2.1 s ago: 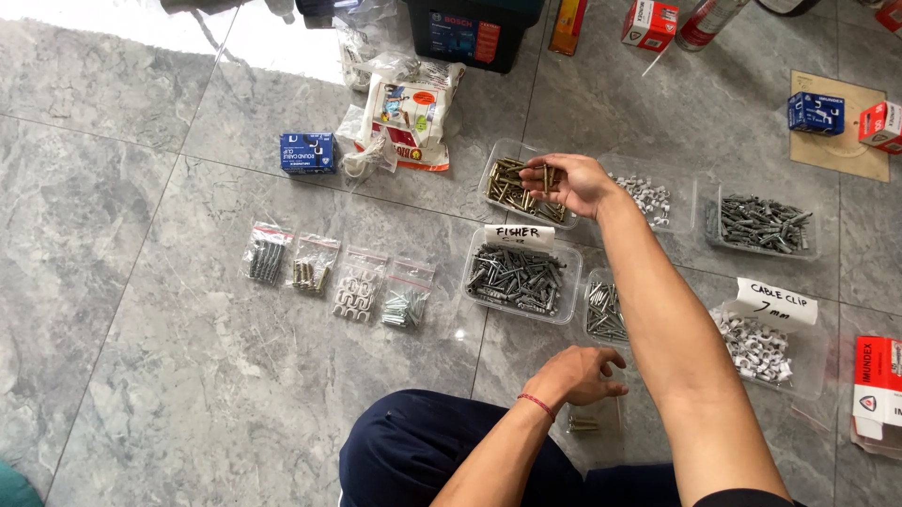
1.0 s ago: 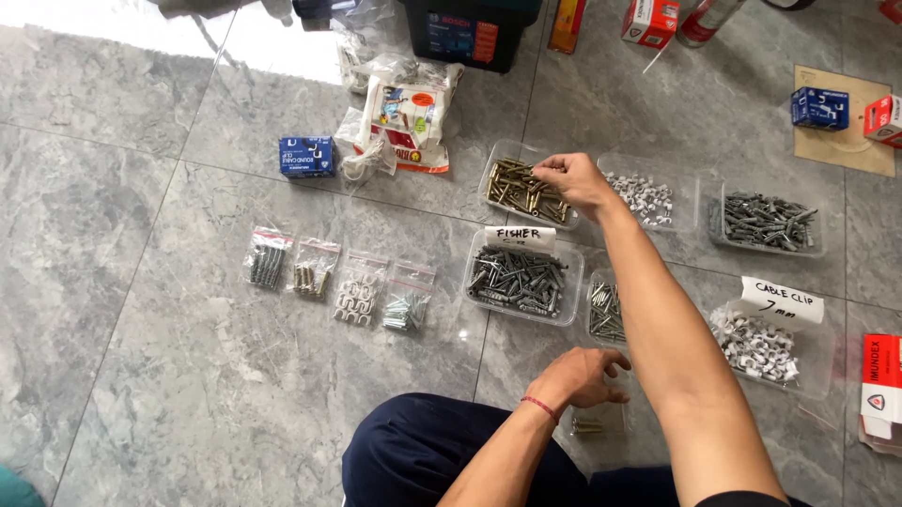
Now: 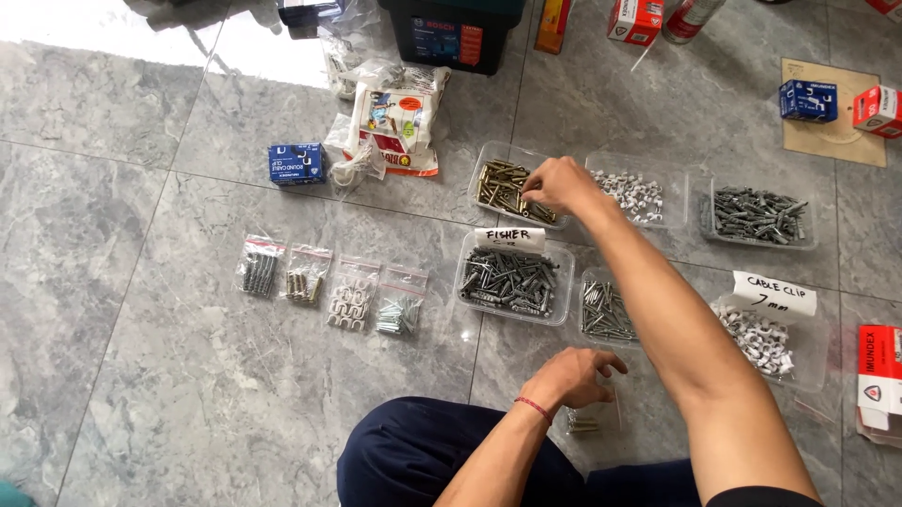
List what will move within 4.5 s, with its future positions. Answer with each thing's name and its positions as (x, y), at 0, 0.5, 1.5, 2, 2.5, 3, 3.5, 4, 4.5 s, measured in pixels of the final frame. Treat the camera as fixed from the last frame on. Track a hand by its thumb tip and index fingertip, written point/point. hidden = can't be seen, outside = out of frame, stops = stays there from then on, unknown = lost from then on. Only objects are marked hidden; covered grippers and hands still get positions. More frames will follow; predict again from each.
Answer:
brass anchor sleeve: hidden hidden hidden hidden hidden (650, 428) (650, 428) (625, 428) (599, 451)
left hand: (608, 398)/(621, 374) (610, 401)/(619, 371) (605, 397)/(618, 370) (592, 385)/(602, 359) (564, 415)/(568, 383) (558, 449)/(565, 410) (558, 450)/(569, 419) (563, 442)/(564, 416) (566, 414)/(573, 398)
right hand: (527, 196)/(525, 195) (521, 196)/(523, 196) (520, 196)/(520, 193) (595, 245)/(600, 238) (625, 389)/(629, 380) (626, 367)/(628, 353) (645, 376)/(642, 361) (605, 393)/(606, 391) (622, 383)/(622, 374)

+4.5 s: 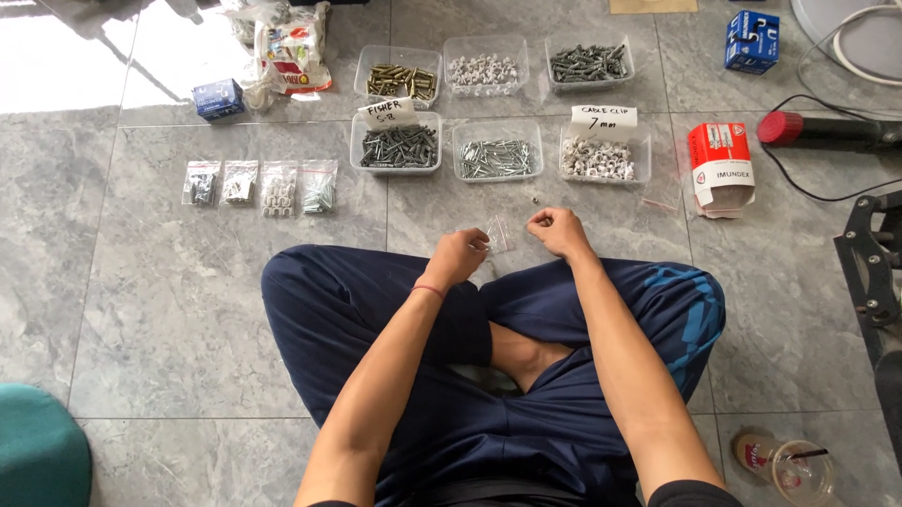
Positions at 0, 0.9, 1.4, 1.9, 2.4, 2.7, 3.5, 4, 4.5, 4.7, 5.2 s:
brass anchor bolt: (543, 221) (550, 210) (571, 200) (545, 223) (518, 227) (492, 227) (469, 217) (463, 219) (468, 226) stops
brass anchor sleeve: (482, 245) (483, 246) (506, 223) (514, 231) (504, 227) (487, 223) (461, 201) (458, 206) (462, 216) stops
small metal washer: (532, 224) (532, 224) (532, 224) hidden hidden hidden hidden (528, 225) (484, 230) (476, 231) (475, 231)
left hand: (482, 256)/(486, 243) (480, 263)/(479, 257) (489, 233)/(476, 215) (500, 240)/(485, 223) (496, 230)/(481, 213) (484, 225)/(481, 213) (477, 218)/(465, 203) (472, 221)/(460, 213) (465, 217)/(454, 218) stops
right hand: (528, 229)/(530, 224) (548, 195)/(546, 188) (579, 205)/(597, 182) (549, 227)/(567, 209) (520, 235)/(532, 224) (488, 238)/(496, 230) (474, 232)/(480, 225) (531, 231)/(535, 222) (488, 237)/(490, 230) (480, 237)/(483, 231) (482, 239)/(491, 235)

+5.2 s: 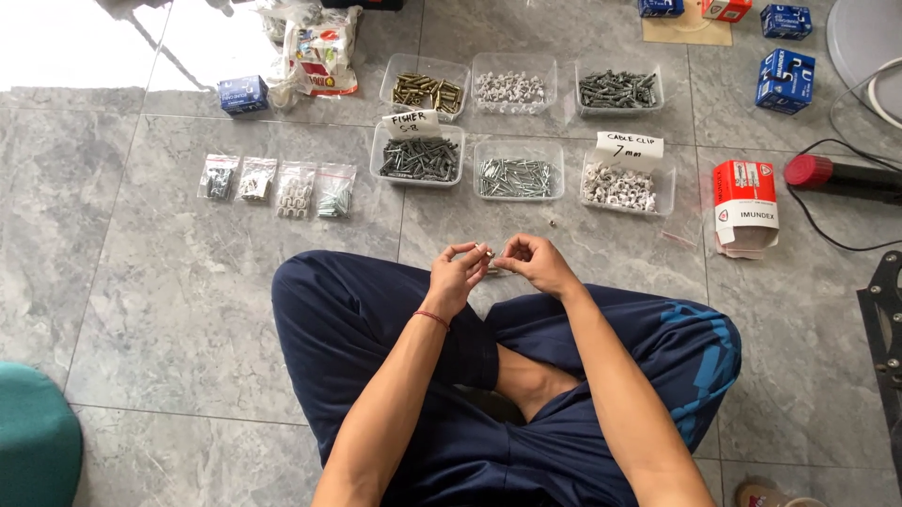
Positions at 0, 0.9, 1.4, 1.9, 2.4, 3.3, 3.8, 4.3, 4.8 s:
small hex nut: (552, 224) (529, 232) (487, 248) stops
right hand: (496, 264)/(505, 260) (523, 234)/(528, 230) (487, 252)/(492, 247) (487, 253)/(489, 249) (489, 251)/(493, 247) (489, 252)/(497, 251) (490, 247)/(491, 268) (489, 257)/(498, 258) (494, 249)/(492, 275)

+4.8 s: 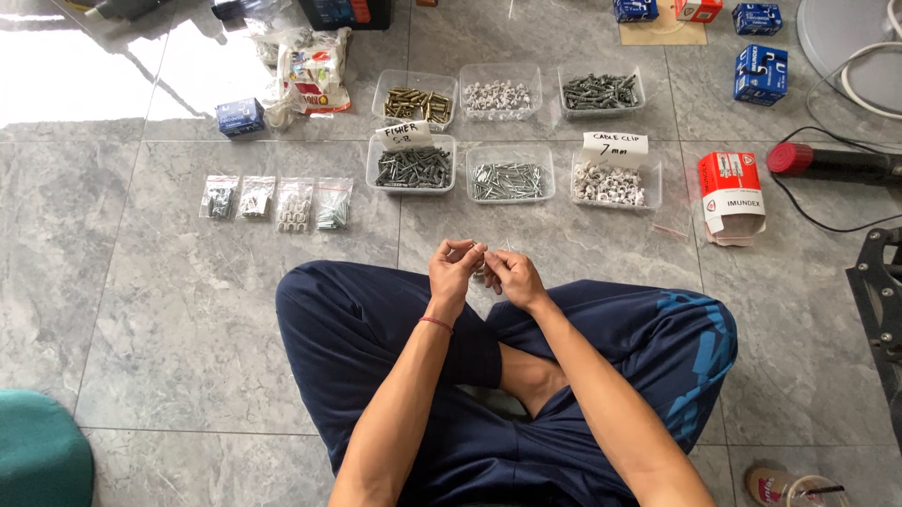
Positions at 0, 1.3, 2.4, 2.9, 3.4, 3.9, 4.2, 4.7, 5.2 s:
brass anchor bolt: (483, 253) (532, 238) (529, 249) stops
left hand: (480, 245)/(471, 244) (491, 258)/(482, 245) (496, 250)/(492, 247) (513, 242)/(519, 232) (524, 244)/(525, 240) (519, 233)/(524, 228) (518, 236)/(519, 234) (515, 229)/(515, 231) (522, 230)/(526, 227)
right hand: (488, 252)/(487, 278) (539, 241)/(555, 261) (493, 143)/(498, 145) (451, 121)/(456, 121) (446, 124)/(448, 126) (437, 89)/(434, 87) (431, 126)/(436, 125) (436, 131)/(443, 132) (447, 82)/(441, 87)

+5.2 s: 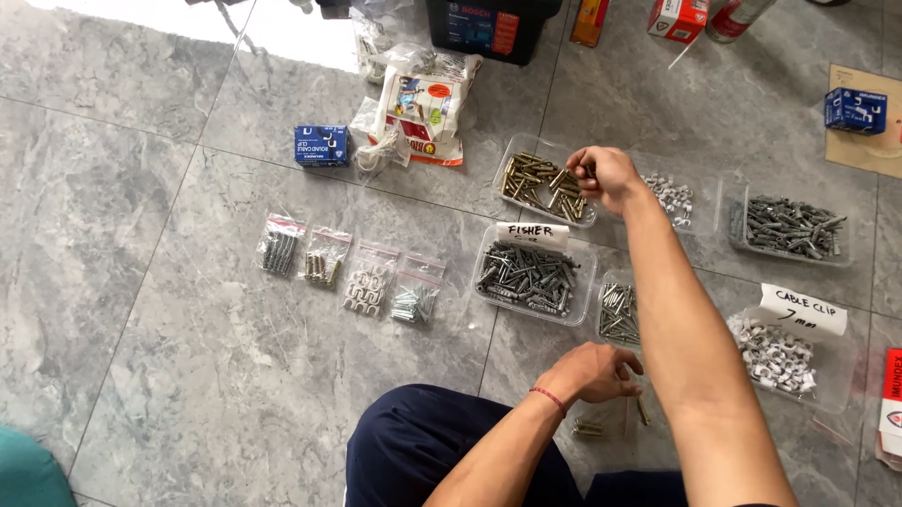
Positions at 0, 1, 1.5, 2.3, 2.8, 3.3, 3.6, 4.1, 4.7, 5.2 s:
brass anchor bolt: (588, 172) hidden hidden hidden (660, 404) (638, 432) (644, 429) (654, 424) (664, 419) (709, 480)
brass anchor sleeve: hidden hidden hidden hidden hidden (633, 436) (619, 423) (619, 435) (613, 430) (650, 478)
left hand: (637, 391)/(635, 377) (624, 395)/(642, 378) (628, 397)/(632, 381) (610, 390)/(618, 372) (581, 432)/(588, 407) (613, 453)/(609, 431) (617, 437)/(608, 419) (620, 458)/(611, 439) (613, 451)/(608, 421) (648, 496)/(648, 472)
right hand: (582, 161)/(570, 163) (554, 195)/(552, 192) (552, 191)/(551, 189) (646, 369)/(639, 363) (660, 388)/(650, 376) (643, 421)/(637, 399) (629, 431)/(622, 406) (671, 429)/(658, 429) (669, 407)/(660, 395) (728, 466)/(729, 456)

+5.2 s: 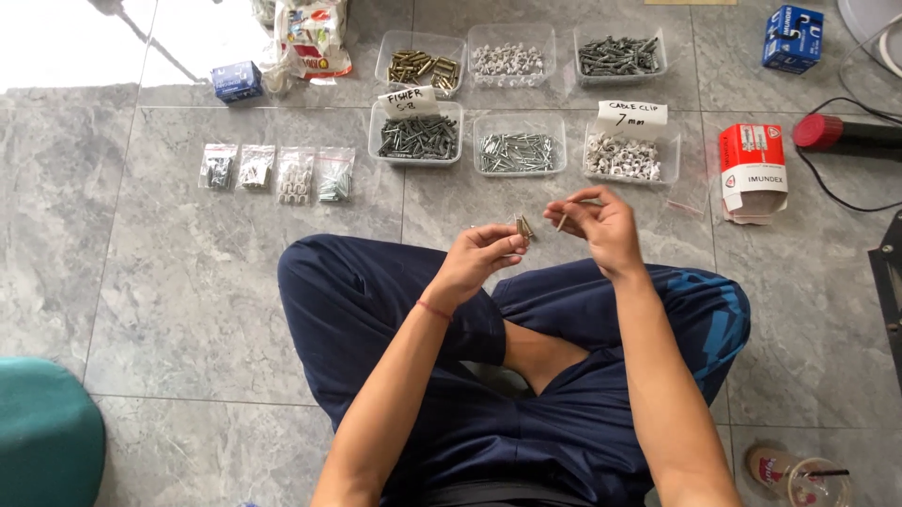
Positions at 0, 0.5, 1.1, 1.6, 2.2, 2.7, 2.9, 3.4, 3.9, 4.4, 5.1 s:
brass anchor bolt: (562, 221) (574, 214) (573, 236) (555, 244) (537, 236) (510, 242) (495, 229) (493, 231) stops
brass anchor sleeve: (520, 230) (525, 247) (522, 246) (525, 255) (530, 243) (507, 241) (494, 226) stops
left hand: (518, 238)/(521, 230) (522, 254)/(532, 234) (520, 248)/(527, 234) (529, 262)/(526, 246) (530, 255)/(523, 239) (507, 245)/(507, 222) (498, 233)/(495, 216) (497, 232)/(490, 218) stops
right hand: (570, 204)/(572, 199) (593, 194)/(599, 189) (596, 222)/(606, 219) (582, 232)/(592, 229) (549, 224)/(556, 222) (520, 235)/(514, 221) (541, 225)/(541, 221) (549, 237)/(547, 230) (539, 244)/(541, 240) (529, 242)/(529, 239) (506, 250)/(511, 242)

